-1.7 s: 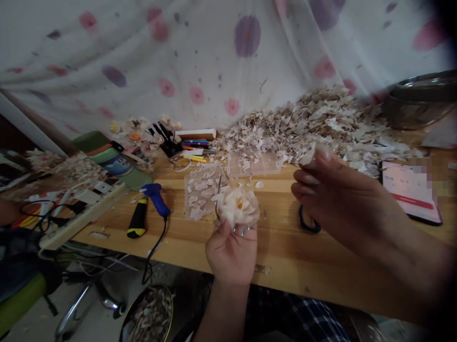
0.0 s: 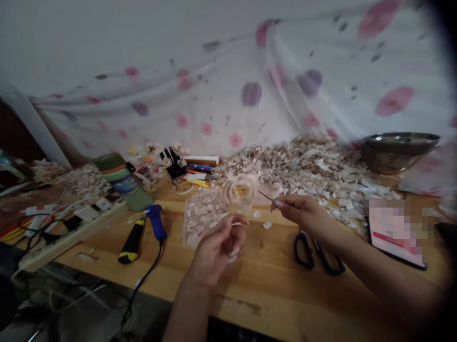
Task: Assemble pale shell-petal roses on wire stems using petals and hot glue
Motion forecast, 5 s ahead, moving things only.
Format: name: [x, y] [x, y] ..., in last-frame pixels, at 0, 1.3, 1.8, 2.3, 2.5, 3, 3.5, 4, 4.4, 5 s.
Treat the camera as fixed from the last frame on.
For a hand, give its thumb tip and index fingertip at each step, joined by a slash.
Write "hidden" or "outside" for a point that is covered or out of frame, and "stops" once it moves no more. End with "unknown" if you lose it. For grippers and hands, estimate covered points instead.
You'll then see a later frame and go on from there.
pale shell-petal rose on wire stem: [241, 192] [296, 206] [296, 215] [297, 215] [295, 217] [299, 186] [301, 191] [295, 198] [294, 189] [319, 168]
left hand: [238, 222]/[244, 223] [295, 215]/[285, 217] [286, 213]/[280, 215] unknown
right hand: [273, 203]/[271, 213] [299, 226]/[288, 212] [293, 221]/[288, 215] [292, 223]/[295, 219] [291, 221]/[295, 219] [292, 197]/[293, 194] [297, 193]/[302, 195] [290, 196]/[292, 199] [293, 191]/[295, 191] [314, 176]/[309, 172]

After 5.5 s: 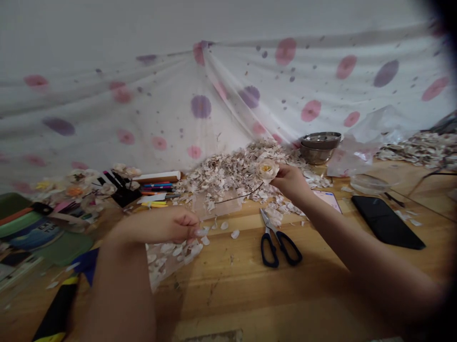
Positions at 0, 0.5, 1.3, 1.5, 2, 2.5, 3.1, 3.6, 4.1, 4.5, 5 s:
pale shell-petal rose on wire stem: [266, 170] [252, 180] [247, 184] [246, 188] [206, 166] [204, 170] [211, 181] [217, 188] [220, 188] [218, 191] [224, 198]
small pale shell petal: [224, 225] [224, 225] [224, 225] [224, 225] [224, 225] hidden hidden [241, 174] [241, 180] [240, 182] [242, 190]
left hand: [203, 243]/[182, 250] [195, 227]/[202, 218] [253, 203]/[253, 196] [251, 202]/[247, 194] [215, 179]/[209, 174] [207, 182]/[203, 172] [206, 184]/[204, 178] [218, 189]/[213, 180] [223, 191]/[217, 183] [220, 189]/[216, 182] [225, 197]/[222, 191]
right hand: [265, 180]/[262, 178] [248, 191]/[254, 195] [247, 198]/[252, 205] [245, 205]/[246, 206] [242, 229]/[235, 232] [225, 225]/[226, 222] [225, 220]/[223, 221] [249, 178]/[247, 176] [246, 184]/[245, 180] [249, 184]/[246, 181] [250, 190]/[242, 188]

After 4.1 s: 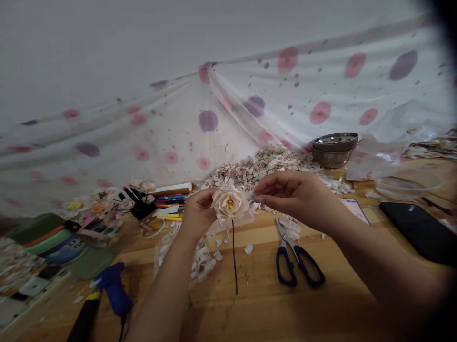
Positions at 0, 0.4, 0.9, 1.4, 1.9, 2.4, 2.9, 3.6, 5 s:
pale shell-petal rose on wire stem: [230, 203] [228, 207] [233, 214] [236, 215] [236, 212] [236, 210] [238, 208] [219, 197] [224, 202]
small pale shell petal: [250, 197] [250, 198] [253, 206] [256, 208] [256, 206] [256, 206] [254, 206] [227, 261] [227, 261]
left hand: [233, 207]/[226, 198] [230, 205]/[225, 197] [235, 213]/[231, 207] [236, 213]/[233, 209] [236, 212]/[233, 207] [236, 214]/[234, 207] [237, 212]/[233, 206] [221, 205]/[214, 195] [228, 210]/[222, 198]
right hand: [256, 200]/[255, 195] [259, 200]/[256, 196] [260, 207]/[251, 204] [257, 211]/[250, 209] [258, 210]/[250, 205] [259, 209]/[247, 195] [252, 205]/[243, 190] [245, 236]/[238, 236] [237, 248]/[245, 250]

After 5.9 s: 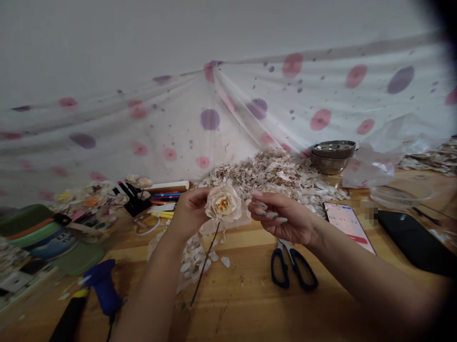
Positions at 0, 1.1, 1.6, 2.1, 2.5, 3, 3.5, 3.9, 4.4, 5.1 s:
pale shell-petal rose on wire stem: [224, 203] [245, 240] [244, 232] [232, 212] [233, 205] [244, 218] [258, 209] [262, 200] [259, 190] [224, 217]
small pale shell petal: [249, 202] [250, 209] [249, 204] [236, 248] stops
left hand: [229, 213]/[223, 197] [244, 229]/[234, 230] [243, 224]/[232, 224] [230, 208]/[225, 209] [242, 225]/[241, 221] unknown
right hand: [254, 194]/[262, 203] [257, 204]/[252, 215] [257, 204]/[248, 205] [258, 194]/[249, 193] [248, 224]/[241, 202] [245, 244]/[239, 235] [252, 230]/[253, 223] [255, 210]/[258, 208] [249, 205]/[248, 199] [251, 288]/[241, 277]

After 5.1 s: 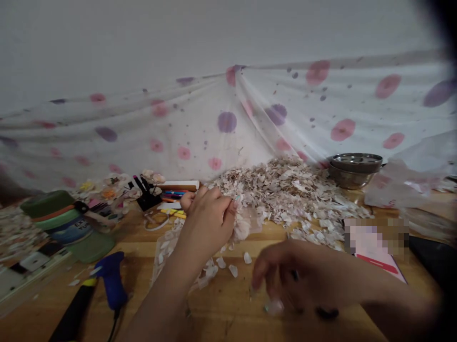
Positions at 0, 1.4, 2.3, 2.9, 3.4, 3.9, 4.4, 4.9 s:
pale shell-petal rose on wire stem: [241, 225] [224, 235] [224, 231] [229, 234] [231, 234] [225, 231] [228, 235] [224, 234]
left hand: [236, 202]/[227, 218] [231, 204]/[218, 217] [232, 200]/[218, 216] [238, 204]/[226, 219] [241, 204]/[228, 218] [236, 202]/[221, 217] [239, 204]/[224, 221] [236, 204]/[221, 220]
right hand: [271, 310]/[258, 294] [271, 293]/[262, 281] [247, 258]/[246, 260] [249, 239]/[246, 243] [234, 261]/[239, 253] [250, 257]/[244, 258] [245, 262]/[236, 254] [250, 269]/[241, 260]

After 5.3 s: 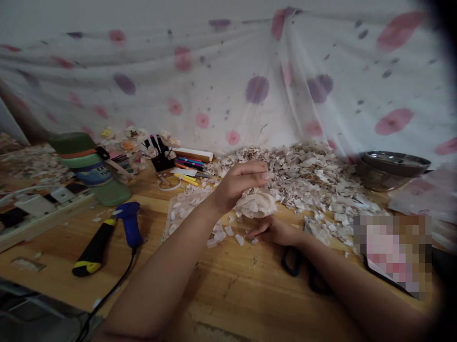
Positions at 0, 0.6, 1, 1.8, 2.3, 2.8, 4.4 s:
pale shell-petal rose on wire stem: [256, 204] [250, 200] [249, 199] [258, 227] [263, 242] hidden [305, 262]
small pale shell petal: [252, 239] hidden hidden hidden [331, 236] hidden hidden
right hand: [251, 243]/[246, 237] [255, 237]/[252, 240] [256, 221]/[254, 224] [312, 222]/[299, 223] [314, 238]/[301, 239] [311, 236]/[304, 242] [350, 313]/[349, 277]

